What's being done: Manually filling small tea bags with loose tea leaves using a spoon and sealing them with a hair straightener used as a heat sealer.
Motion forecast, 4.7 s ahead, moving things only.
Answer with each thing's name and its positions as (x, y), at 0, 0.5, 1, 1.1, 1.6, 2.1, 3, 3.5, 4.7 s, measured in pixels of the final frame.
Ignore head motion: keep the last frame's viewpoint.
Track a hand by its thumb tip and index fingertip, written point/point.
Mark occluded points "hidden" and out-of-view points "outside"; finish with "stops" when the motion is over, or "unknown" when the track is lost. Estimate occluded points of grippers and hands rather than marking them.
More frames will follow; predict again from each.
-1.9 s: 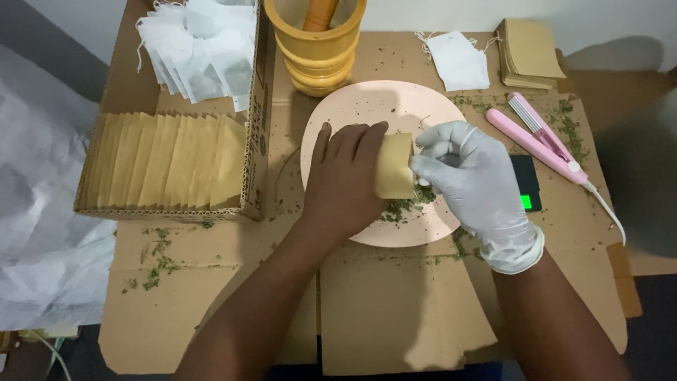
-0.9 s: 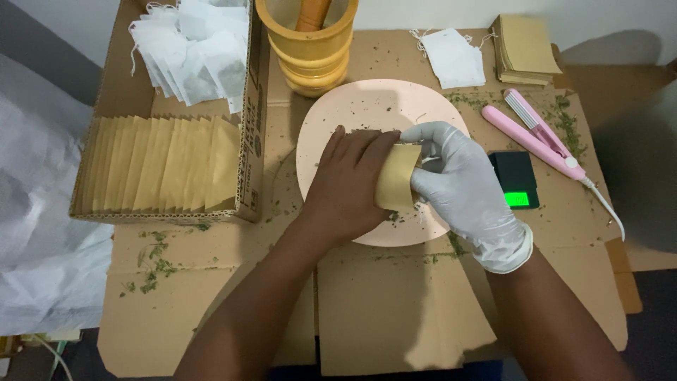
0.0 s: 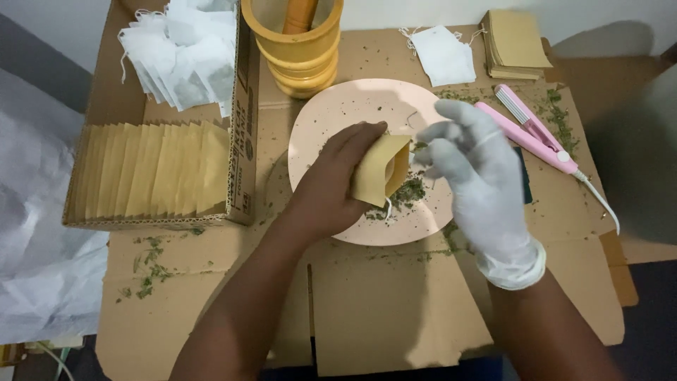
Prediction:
brown paper pouch: (379, 170) (381, 173) (381, 171) (382, 173) (387, 184) (390, 186) (391, 193) (390, 195) (390, 184)
left hand: (375, 196)/(382, 129) (368, 196)/(386, 131) (365, 199)/(387, 134) (372, 196)/(390, 136) (378, 206)/(401, 150) (390, 208)/(404, 150) (382, 213)/(413, 168) (382, 213)/(416, 172) (364, 207)/(402, 143)
right hand: (435, 140)/(439, 107) (370, 226)/(399, 188) (406, 198)/(412, 182) (413, 188)/(417, 176) (418, 175)/(406, 143) (415, 213)/(411, 203) (416, 214)/(407, 204) (422, 206)/(414, 200) (429, 195)/(428, 154)

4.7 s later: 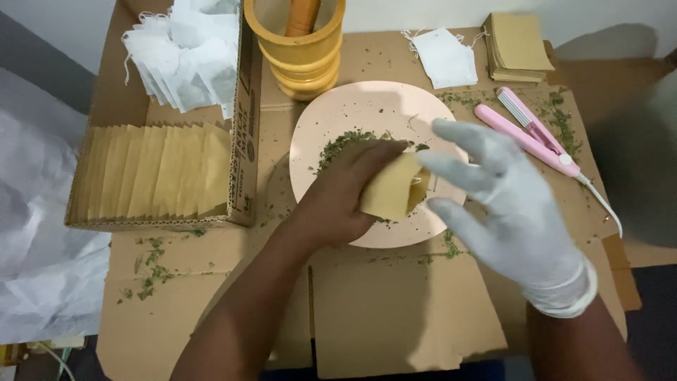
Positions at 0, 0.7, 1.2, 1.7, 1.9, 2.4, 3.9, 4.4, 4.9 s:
brown paper pouch: (391, 186) (391, 162) (393, 161) (390, 162) (384, 160) (391, 171) (392, 175) (383, 172) (390, 166)
pink hair straightener: (530, 133) (530, 133) (530, 133) (530, 133) (530, 133) (530, 133) (530, 133) (537, 131) (567, 120)
left hand: (364, 209)/(403, 146) (400, 203)/(370, 117) (404, 194)/(369, 123) (414, 211)/(366, 122) (396, 186)/(375, 124) (391, 186)/(395, 163) (381, 161)/(383, 160) (376, 153)/(375, 154) (385, 149)/(370, 170)
right hand: (430, 199)/(429, 158) (408, 181)/(418, 148) (403, 178)/(407, 148) (400, 177)/(398, 157) (410, 172)/(398, 159) (401, 182)/(400, 172) (439, 151)/(447, 119) (534, 155)/(535, 125) (595, 139)/(554, 111)

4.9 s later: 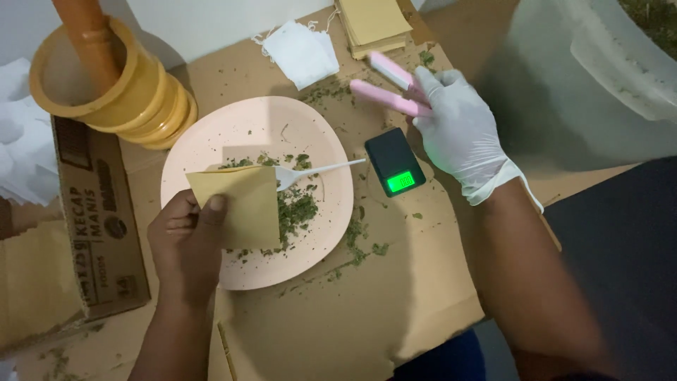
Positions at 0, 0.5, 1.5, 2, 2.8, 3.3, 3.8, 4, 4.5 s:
brown paper pouch: (239, 206) (252, 184) (250, 193) (250, 194) (252, 182) (255, 182) (257, 176) (257, 170) (258, 169)
pink hair straightener: (407, 93) (322, 93) (274, 159) (268, 157) (272, 149) (277, 148) (280, 143) stops
left hand: (221, 193)/(218, 219) (231, 171)/(241, 166) (224, 183)/(227, 176) (226, 183)/(230, 179) (228, 184)/(231, 173) (234, 186)/(236, 173) (234, 186)/(239, 179) (235, 186)/(238, 178) (236, 188)/(238, 173)
right hand: (444, 102)/(394, 86) (329, 126)/(330, 48) (284, 178)/(277, 136) (277, 174)/(273, 140) (275, 164)/(276, 128) (279, 161)/(283, 140) (286, 155)/(286, 131) stops

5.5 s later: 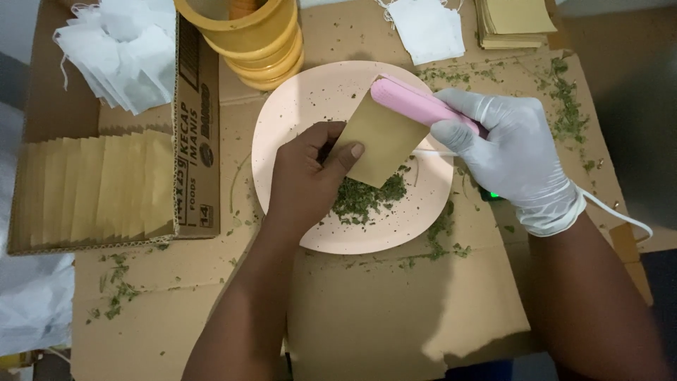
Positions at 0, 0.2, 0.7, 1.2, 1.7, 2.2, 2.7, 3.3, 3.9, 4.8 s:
right hand: (437, 124)/(433, 127) (437, 125)/(427, 109) (436, 124)/(430, 122) (436, 125)/(428, 99) (436, 123)/(435, 133) (435, 125)/(432, 127) (435, 123)/(428, 114) (436, 125)/(429, 120) (437, 126)/(431, 97) (436, 125)/(425, 113)

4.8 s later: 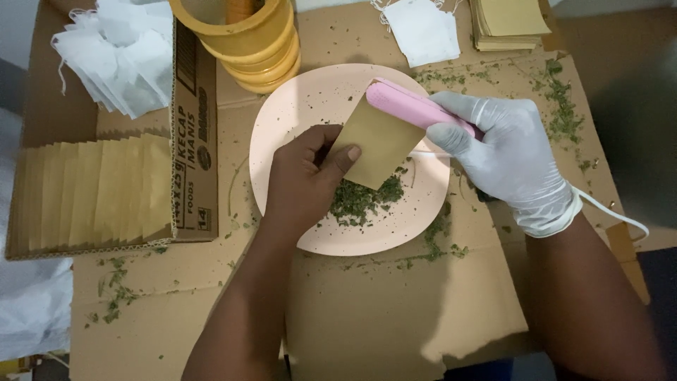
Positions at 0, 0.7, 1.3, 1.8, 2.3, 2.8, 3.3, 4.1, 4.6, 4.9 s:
brown paper pouch: (379, 137) (379, 136) (379, 137) (378, 137) (378, 137) (379, 137) (379, 137) (379, 137) (376, 128) (369, 125)
pink hair straightener: (425, 111) (425, 111) (426, 111) (426, 111) (425, 112) (426, 112) (426, 112) (426, 112) (518, 50) (533, 75)
left hand: (354, 150)/(352, 139) (352, 150)/(352, 138) (354, 150)/(352, 139) (354, 147)/(354, 137) (354, 149)/(352, 140) (354, 150)/(352, 140) (353, 150)/(353, 140) (354, 150)/(353, 137) (346, 146)/(344, 138) (344, 143)/(341, 132)
right hand: (430, 126)/(420, 114) (432, 126)/(420, 117) (432, 127)/(424, 103) (431, 127)/(423, 100) (431, 127)/(426, 101) (433, 126)/(423, 101) (432, 128)/(427, 98) (433, 129)/(425, 100) (517, 73)/(517, 50) (522, 91)/(541, 80)

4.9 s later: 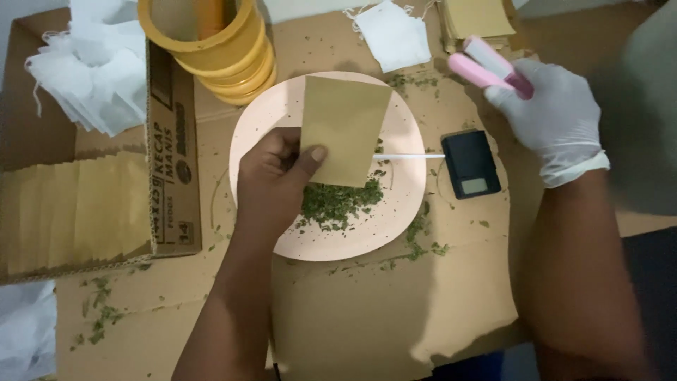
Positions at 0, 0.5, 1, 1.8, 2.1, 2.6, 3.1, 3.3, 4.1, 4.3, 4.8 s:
brown paper pouch: (343, 130) (338, 127) (324, 116) (331, 158) (333, 150) (36, 166) (54, 199) (80, 207) (138, 203) (145, 207) (144, 211)
pink hair straightener: (501, 74) (495, 85) (482, 99) stops
left hand: (320, 149)/(316, 138) (321, 149)/(317, 134) (320, 148)/(311, 125) (291, 142)/(285, 111) (283, 147)/(277, 114) outside (46, 235)/(34, 260) (80, 246)/(66, 264) (123, 181)/(131, 153) (123, 187)/(139, 161) (135, 185)/(142, 158)
right hand: (491, 90)/(510, 78) (482, 106)/(508, 91) (364, 144)/(356, 100) (372, 153)/(365, 118) (383, 139)/(380, 102) (368, 138)/(368, 95) (371, 140)/(370, 95) (373, 140)/(370, 98) stops

